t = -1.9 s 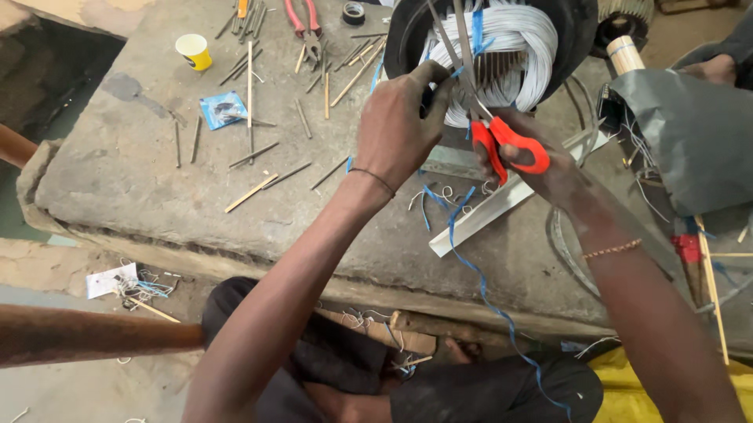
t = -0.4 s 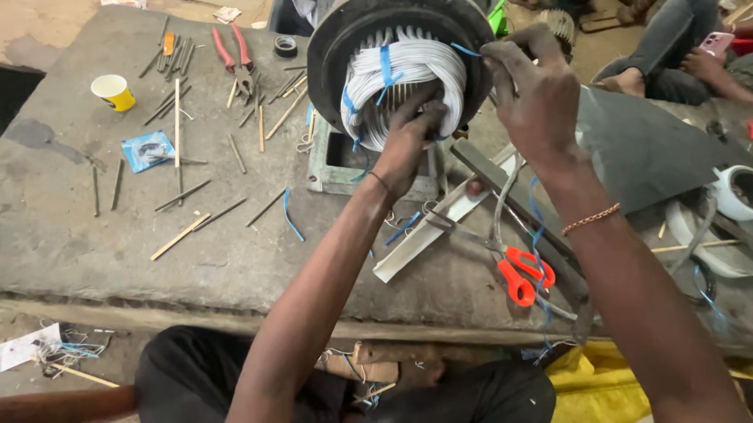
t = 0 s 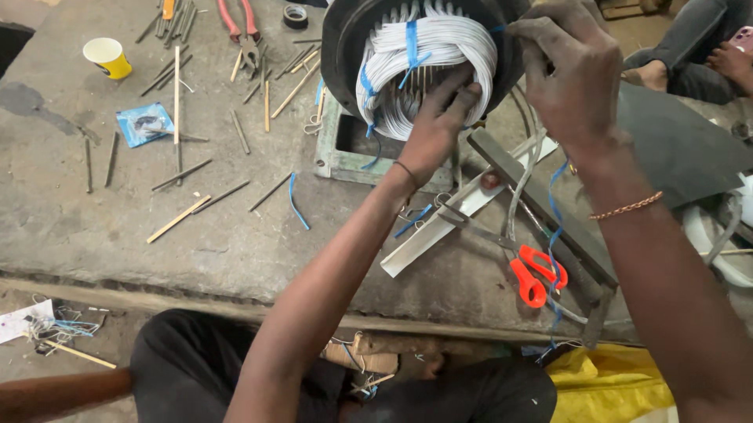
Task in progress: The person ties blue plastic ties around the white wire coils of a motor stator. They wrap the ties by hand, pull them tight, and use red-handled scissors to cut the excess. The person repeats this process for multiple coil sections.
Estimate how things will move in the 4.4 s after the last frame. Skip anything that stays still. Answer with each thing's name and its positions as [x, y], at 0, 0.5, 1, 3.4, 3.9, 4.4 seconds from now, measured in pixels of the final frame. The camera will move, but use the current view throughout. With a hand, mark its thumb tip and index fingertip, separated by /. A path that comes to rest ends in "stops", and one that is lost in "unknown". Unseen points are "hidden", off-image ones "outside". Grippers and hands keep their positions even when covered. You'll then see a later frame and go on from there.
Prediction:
long blue plastic tie strip: [555, 223] [549, 212] [542, 200] [537, 185] [538, 196] [540, 205]
left hand: [473, 89]/[473, 66] [477, 81]/[472, 63] [493, 105]/[471, 94] [491, 94]/[477, 95] unknown

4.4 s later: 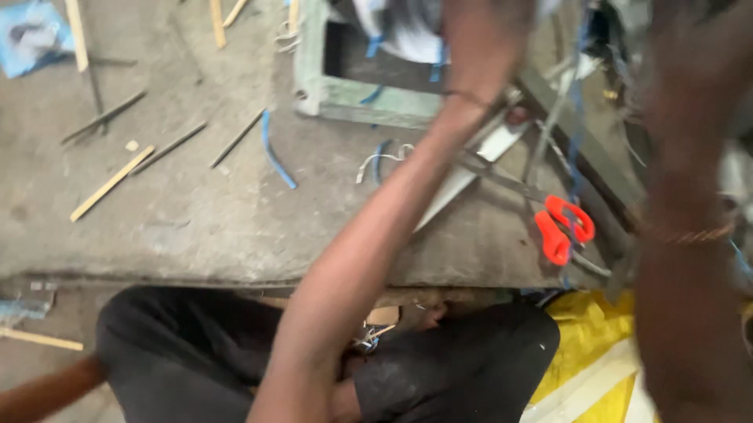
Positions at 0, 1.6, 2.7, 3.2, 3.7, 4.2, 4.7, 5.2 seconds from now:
long blue plastic tie strip: [576, 141] [430, 224] hidden hidden hidden outside [517, 33] [557, 3]
left hand: [526, 7]/[511, 4] [463, 59]/[452, 49] [472, 26]/[457, 2] unknown
right hand: [679, 7]/outside [548, 52]/outside unknown

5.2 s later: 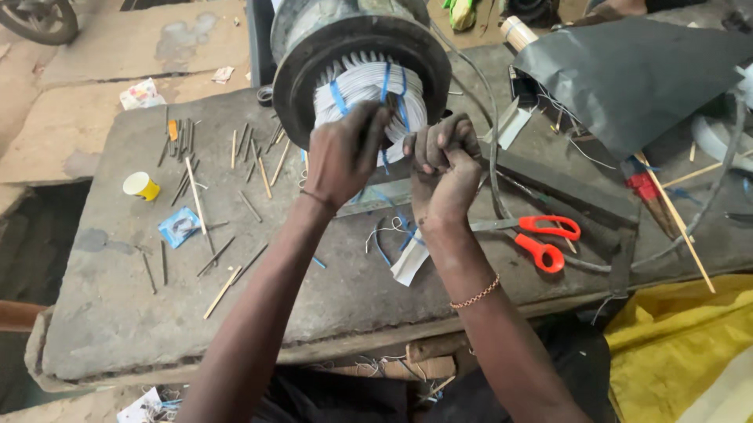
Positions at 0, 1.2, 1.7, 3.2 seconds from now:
long blue plastic tie strip: [407, 127] [428, 239] [423, 231] [425, 224]
left hand: [394, 113]/[394, 105] [395, 113]/[395, 105] [390, 115]/[391, 106] [376, 115]/[367, 69]
right hand: [449, 125]/[449, 144] [403, 102]/[374, 92] [420, 105]/[365, 106] [387, 63]/[376, 52]

